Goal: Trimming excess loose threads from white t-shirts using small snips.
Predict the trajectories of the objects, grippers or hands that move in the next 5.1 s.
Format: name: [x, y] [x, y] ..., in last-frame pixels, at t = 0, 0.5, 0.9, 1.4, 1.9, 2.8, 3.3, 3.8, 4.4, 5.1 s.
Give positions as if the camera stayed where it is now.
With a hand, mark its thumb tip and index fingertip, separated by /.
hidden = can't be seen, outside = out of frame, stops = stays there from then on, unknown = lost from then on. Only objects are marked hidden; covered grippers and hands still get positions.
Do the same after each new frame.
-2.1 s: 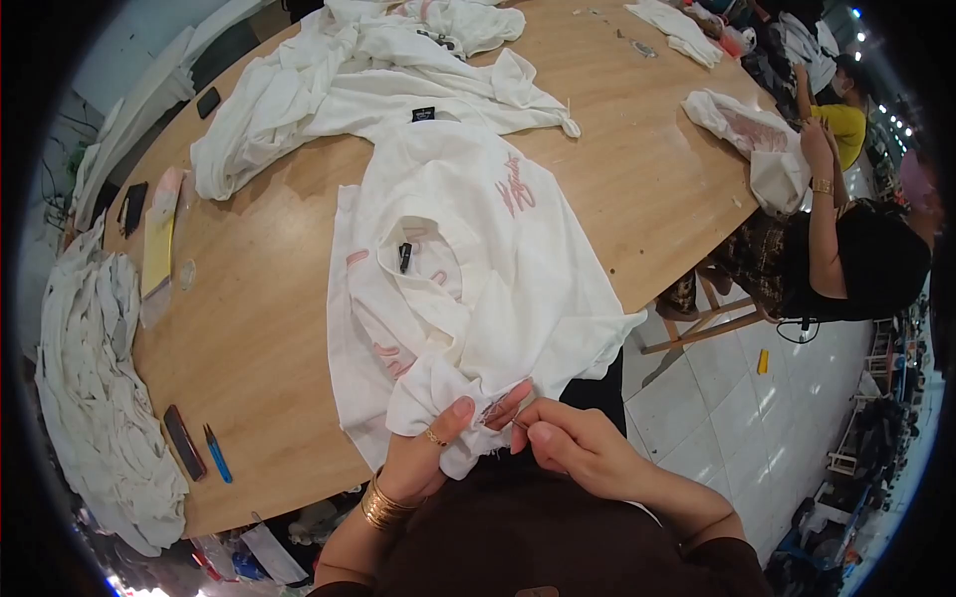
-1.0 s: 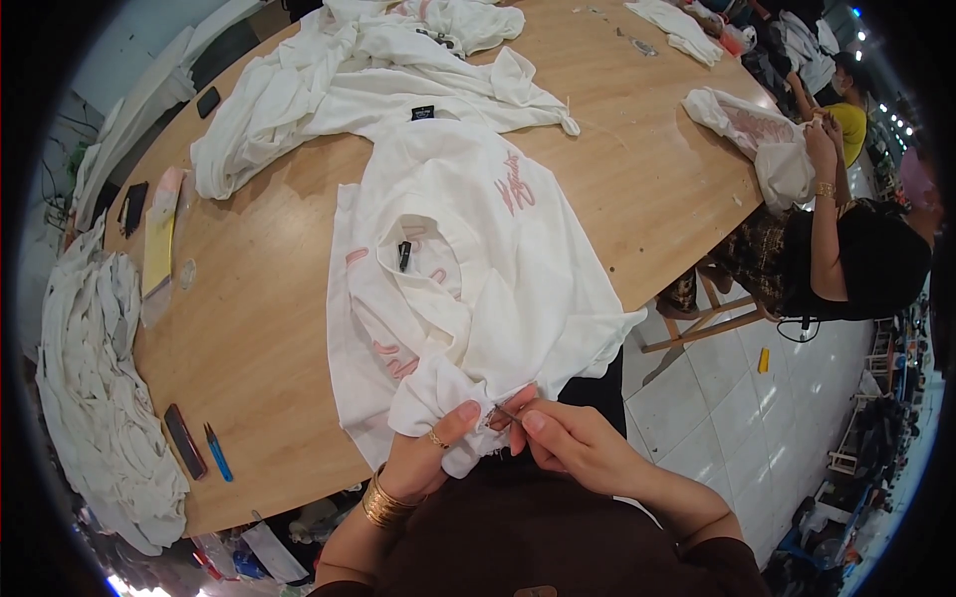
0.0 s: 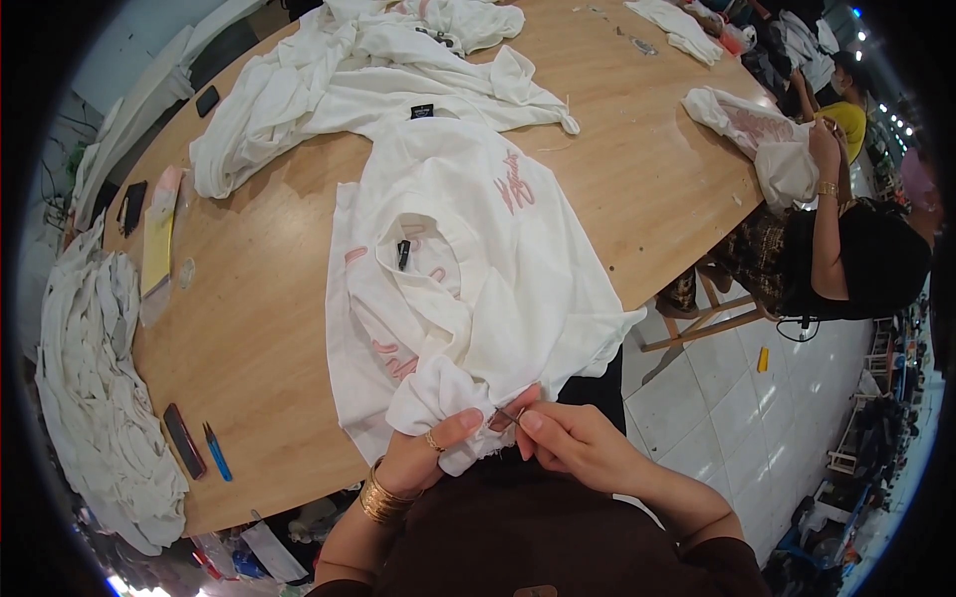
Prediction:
left hand: [473, 413]/[473, 380] [476, 418]/[472, 386] [474, 418]/[478, 374] [478, 417]/[471, 385] [480, 418]/[458, 410] unknown
right hand: [526, 417]/[531, 455] [519, 415]/[524, 449] [521, 418]/[529, 454] [514, 420]/[523, 452] [514, 432]/[525, 428] [511, 427]/[516, 423] [515, 426]/[526, 444] unknown

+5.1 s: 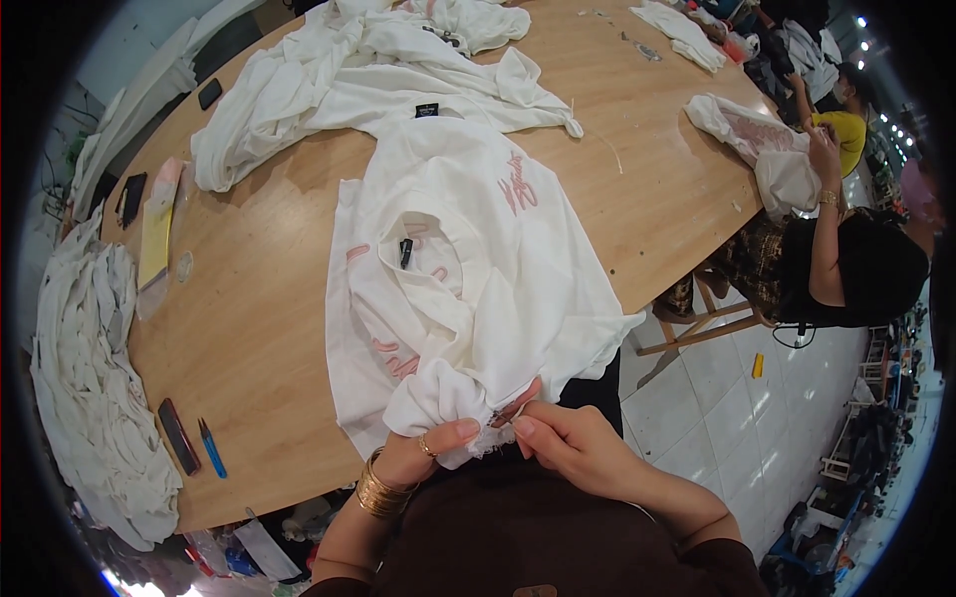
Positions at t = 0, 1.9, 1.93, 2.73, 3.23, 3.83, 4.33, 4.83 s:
left hand: [472, 423]/[467, 392] [471, 430]/[467, 393] [471, 430]/[467, 395] [478, 430]/[473, 410] [462, 434]/[467, 373] [467, 435]/[466, 376] [470, 433]/[472, 386] [474, 441]/[475, 394]

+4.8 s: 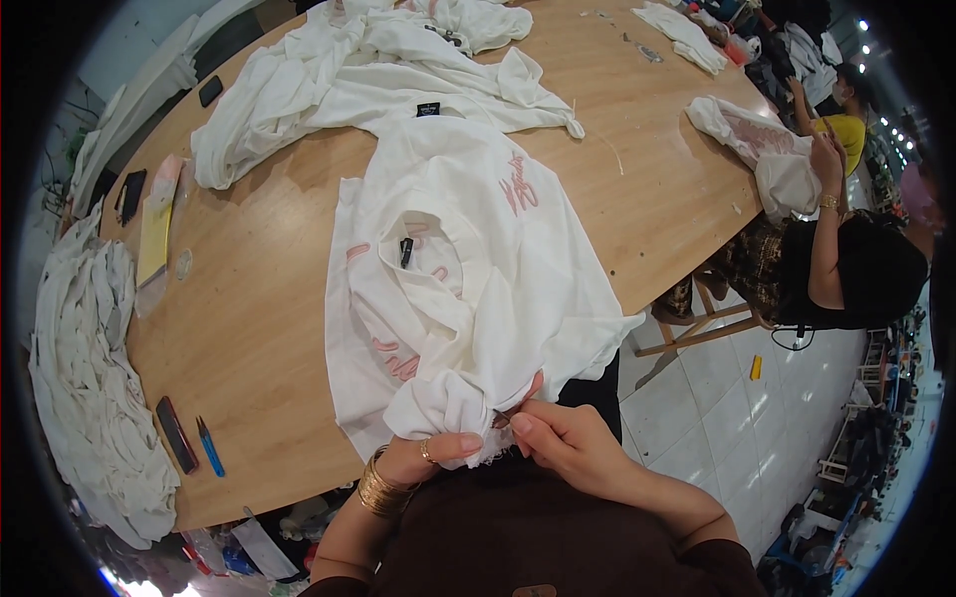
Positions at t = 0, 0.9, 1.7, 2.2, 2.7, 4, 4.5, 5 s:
white t-shirt with pink lettering: [457, 312] [458, 313] [457, 313] [457, 312] [456, 312] [455, 313] [437, 310] [439, 327]
blue-handled thread snips: [512, 421] [510, 424] [511, 425] [513, 422] [509, 421] [545, 389] [552, 392] [526, 423]
left hand: [474, 441]/[474, 395] [471, 444]/[473, 400] [461, 446]/[469, 376] [456, 439]/[472, 373] [455, 438]/[467, 371] [488, 416]/[497, 392] [362, 348]/[380, 319] [430, 405]/[438, 386]
right hand: [516, 424]/[518, 439] [514, 427]/[513, 435] [512, 424]/[516, 443] [515, 417]/[522, 447] [513, 423]/[519, 445] [527, 397]/[537, 376] [535, 389]/[539, 367] [521, 428]/[517, 410]

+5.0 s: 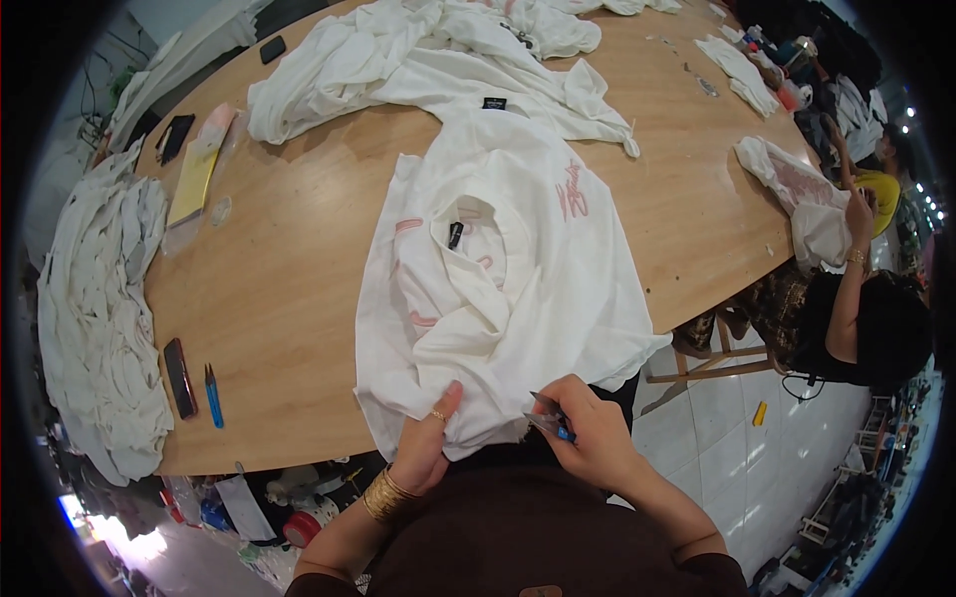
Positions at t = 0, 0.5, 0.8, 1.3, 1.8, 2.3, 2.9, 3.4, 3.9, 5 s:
blue-handled thread snips: [551, 419] [553, 430] [567, 398] [572, 382] [573, 383] [519, 442] [524, 438] [515, 416] [532, 427] [609, 384]
left hand: [458, 389]/[466, 372] [493, 421]/[489, 388] [492, 410]/[481, 377] [481, 420]/[467, 375] [462, 415]/[443, 352] [462, 412]/[455, 360] [475, 413]/[467, 366] [494, 420]/[491, 377] [483, 413]/[476, 360] [487, 409]/[488, 342]
right hand: [544, 424]/[546, 405] [554, 433]/[546, 408] [546, 407]/[539, 379] [535, 394]/[529, 370] [530, 393]/[531, 368] [534, 445]/[508, 456] [538, 414]/[506, 456] [527, 412]/[522, 446] [533, 430]/[529, 439] [572, 384]/[575, 362]

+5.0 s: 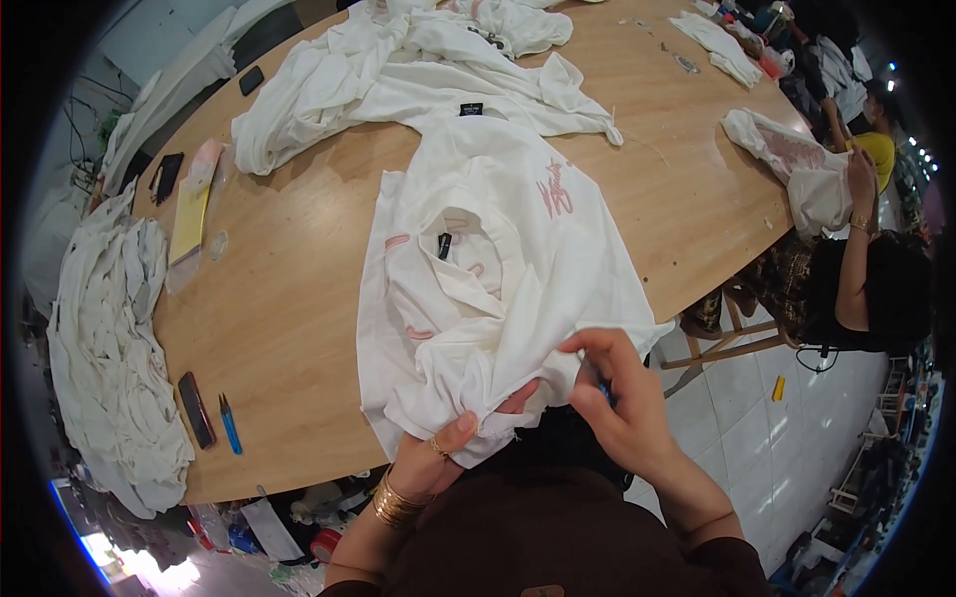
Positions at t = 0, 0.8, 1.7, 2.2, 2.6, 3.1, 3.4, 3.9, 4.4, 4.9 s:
blue-handled thread snips: [602, 381] [519, 422] [512, 422] [515, 427] [514, 426] [514, 427] [513, 425] [512, 427] [514, 419] [510, 427]
left hand: [480, 416]/[481, 348] [476, 416]/[472, 355] [483, 425]/[485, 370] [475, 430]/[480, 372] [475, 430]/[480, 370] [476, 436]/[483, 374] [476, 436]/[482, 373] [472, 436]/[476, 375] stops
right hand: [564, 384]/[567, 362] [534, 416]/[525, 454] [520, 425]/[528, 451] [528, 423]/[535, 457] [528, 422]/[535, 459] [526, 424]/[534, 457] [522, 425]/[530, 455] [525, 425]/[533, 459] [525, 420]/[532, 454] [519, 427]/[529, 458]

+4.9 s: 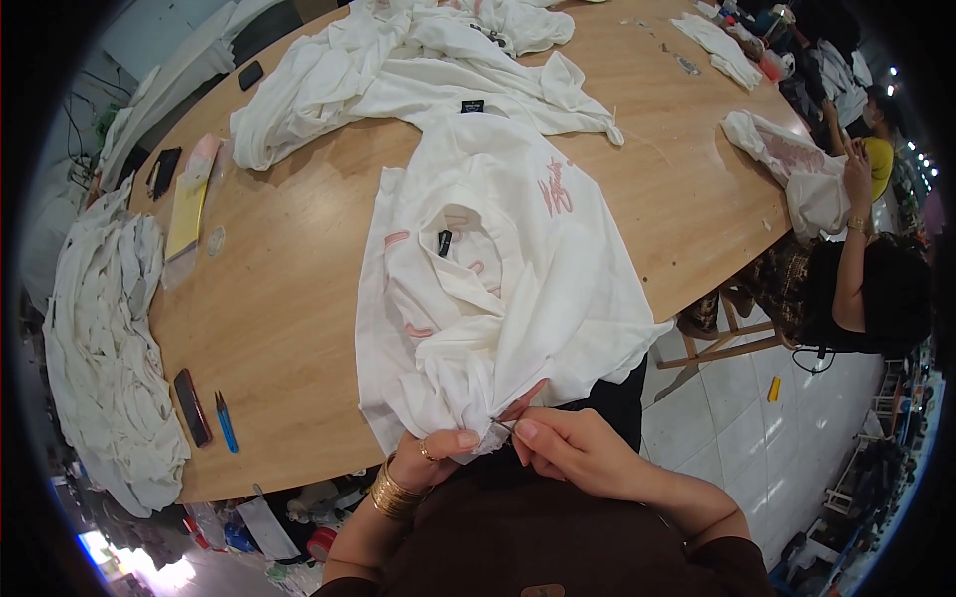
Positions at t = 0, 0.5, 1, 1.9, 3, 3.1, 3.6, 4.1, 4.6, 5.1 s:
blue-handled thread snips: [511, 427] [506, 429] [509, 427] [509, 428] [511, 426] [511, 427] [509, 429] [511, 429] [560, 412] [574, 376]
left hand: [469, 439]/[477, 369] [468, 441]/[475, 370] [467, 435]/[483, 372] [464, 435]/[478, 370] [470, 438]/[481, 376] [472, 438]/[481, 375] [472, 442]/[478, 378] [468, 441]/[479, 380] [470, 443]/[487, 372] [480, 417]/[474, 355]
right hand: [521, 426]/[530, 458] [514, 430]/[527, 456] [517, 430]/[525, 453] [521, 428]/[527, 452] [519, 429]/[526, 449] [520, 429]/[526, 448] [518, 431]/[526, 451] [517, 432]/[524, 452] [526, 417]/[531, 404] [547, 387]/[552, 359]

